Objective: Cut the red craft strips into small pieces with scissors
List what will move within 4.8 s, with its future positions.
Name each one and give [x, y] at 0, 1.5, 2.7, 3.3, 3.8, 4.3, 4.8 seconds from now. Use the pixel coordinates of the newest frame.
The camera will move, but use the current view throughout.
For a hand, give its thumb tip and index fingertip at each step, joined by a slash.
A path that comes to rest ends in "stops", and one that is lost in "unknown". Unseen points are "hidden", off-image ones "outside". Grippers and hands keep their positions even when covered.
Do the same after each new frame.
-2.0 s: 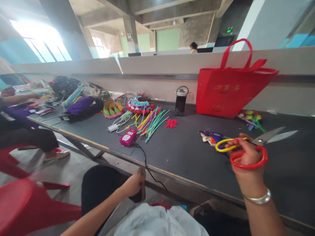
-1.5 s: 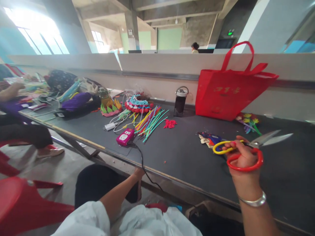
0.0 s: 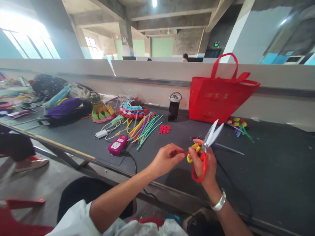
red and yellow handled scissors: [204, 150] [172, 158] [173, 158] [173, 159] [182, 156] [179, 158] [184, 153]
small red craft strip: [186, 153] [166, 148] [166, 150] [166, 153] [172, 162] [171, 162] [174, 158]
left hand: [184, 155]/[185, 154] [165, 144]/[166, 146] [164, 146]/[165, 147] [164, 147]/[164, 149] [168, 160]/[169, 160] [167, 159]/[167, 160] [165, 154]/[165, 155]
right hand: [191, 148]/[194, 142] [174, 160]/[170, 147] [172, 161]/[170, 150] [173, 159]/[170, 152] [173, 156]/[173, 146] [171, 157]/[171, 149] [176, 151]/[176, 146]

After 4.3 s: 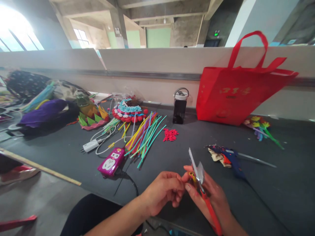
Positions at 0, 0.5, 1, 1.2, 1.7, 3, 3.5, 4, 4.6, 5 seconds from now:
red and yellow handled scissors: [201, 187] [207, 177] [198, 183] [201, 182] [188, 180] [188, 183] [202, 192] [196, 182] [191, 183] [196, 182]
small red craft strip: [184, 183] [188, 177] [184, 181] [182, 176] [174, 165] [176, 170] [184, 181] [183, 180] [183, 181] [178, 169]
left hand: [184, 188]/[183, 189] [179, 180]/[178, 181] [182, 183]/[184, 187] [182, 180]/[181, 183] [176, 170]/[175, 168] [178, 172]/[176, 172] [184, 188]/[183, 186] [176, 179]/[176, 180] [180, 185]/[187, 186] [180, 174]/[179, 176]
right hand: [188, 183]/[186, 170] [193, 174]/[193, 164] [188, 179]/[187, 167] [192, 178]/[190, 165] [190, 184]/[182, 168] [190, 185]/[183, 173] [191, 186]/[189, 171] [189, 179]/[187, 167] [190, 183]/[184, 167] [190, 180]/[188, 166]

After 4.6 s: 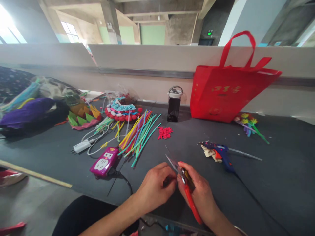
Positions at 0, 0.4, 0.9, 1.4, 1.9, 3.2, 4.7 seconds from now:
red and yellow handled scissors: [184, 180] [189, 178] [180, 176] [180, 178] [181, 178] [181, 180] [193, 181]
small red craft strip: [176, 178] [171, 166] [165, 162] [166, 166] [166, 172] [168, 175] [177, 179]
left hand: [174, 182]/[180, 183] [172, 172]/[172, 173] [167, 167]/[166, 166] [168, 170]/[166, 170] [169, 171]/[166, 173] [172, 174]/[171, 177] [179, 181]/[176, 184]

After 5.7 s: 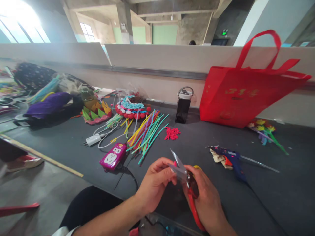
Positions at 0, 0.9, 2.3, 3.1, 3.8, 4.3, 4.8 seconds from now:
red and yellow handled scissors: [188, 180] [188, 183] [188, 184] [197, 181] [201, 212] [208, 214] [238, 191]
small red craft strip: [175, 164] [176, 171] [177, 173] [174, 161] [187, 215] [195, 222] [168, 140]
left hand: [176, 170]/[175, 168] [178, 173]/[177, 172] [180, 174]/[178, 174] [174, 165]/[172, 168] [181, 222]/[182, 225] [194, 229]/[198, 233] [169, 145]/[171, 144]
right hand: [188, 182]/[184, 168] [188, 185]/[184, 172] [187, 185]/[183, 173] [190, 177]/[190, 168] [193, 209]/[188, 192] [200, 217]/[195, 198] [226, 194]/[218, 177]

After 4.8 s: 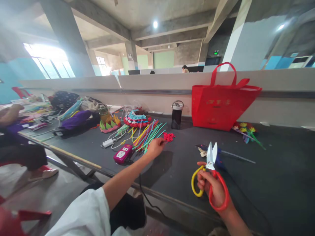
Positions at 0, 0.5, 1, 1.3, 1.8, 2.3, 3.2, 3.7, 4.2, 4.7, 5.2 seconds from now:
red and yellow handled scissors: [210, 169] [209, 169] [209, 168] [209, 168] [209, 169] [209, 170] [208, 170] [193, 162] [194, 175] [192, 177] [192, 177]
pile of small red pieces: [169, 137] [172, 135] [176, 137] [179, 139] stops
bunch of teal pipe cleaners: [155, 133] [155, 133] [155, 133] [155, 133] [155, 133] [155, 133] [155, 133] [156, 131] [163, 142] [177, 152] [172, 145]
left hand: [164, 143]/[166, 144] [175, 135]/[171, 130] [179, 133]/[178, 134] [182, 128]/[180, 127] [175, 181]/[175, 160] [158, 220]/[170, 200] [155, 144]/[157, 144] [158, 142]/[156, 140] [164, 140]/[163, 142] [176, 154]/[176, 153] [172, 136]/[171, 136]
right hand: [200, 170]/[199, 163] [200, 170]/[197, 164] [201, 169]/[198, 163] [201, 169]/[198, 165] [201, 170]/[198, 165] [200, 171]/[198, 165] [200, 170]/[197, 163] [191, 167]/[190, 162] [205, 183]/[193, 171] [181, 143]/[181, 147] [174, 144]/[175, 151]

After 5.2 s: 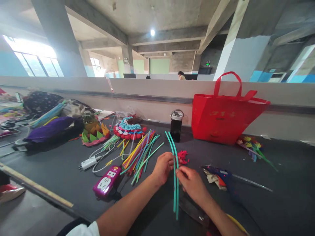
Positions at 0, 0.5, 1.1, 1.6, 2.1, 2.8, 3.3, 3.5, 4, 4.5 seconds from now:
bunch of teal pipe cleaners: [176, 170] [177, 170] [178, 177] [178, 177] [178, 177] [181, 172] [186, 173] [184, 173] [187, 178] [187, 177]
pale green pipe cleaner: [146, 159] [146, 159] [146, 159] [146, 159] [158, 171] [168, 182] stops
single teal pipe cleaner: hidden hidden hidden hidden hidden [144, 153] [144, 153] [144, 153] [145, 153] [169, 147]
left hand: [174, 157]/[173, 156] [179, 163]/[177, 162] [152, 146]/[153, 145] [152, 142]/[153, 142] unknown
right hand: [177, 168]/[178, 178] [177, 170]/[177, 180] [175, 174]/[177, 183] [175, 175]/[178, 184] [175, 175]/[179, 184] [179, 170]/[176, 175] [180, 172]/[178, 172] [180, 170]/[181, 174] [178, 171]/[178, 172] [179, 171]/[178, 166]

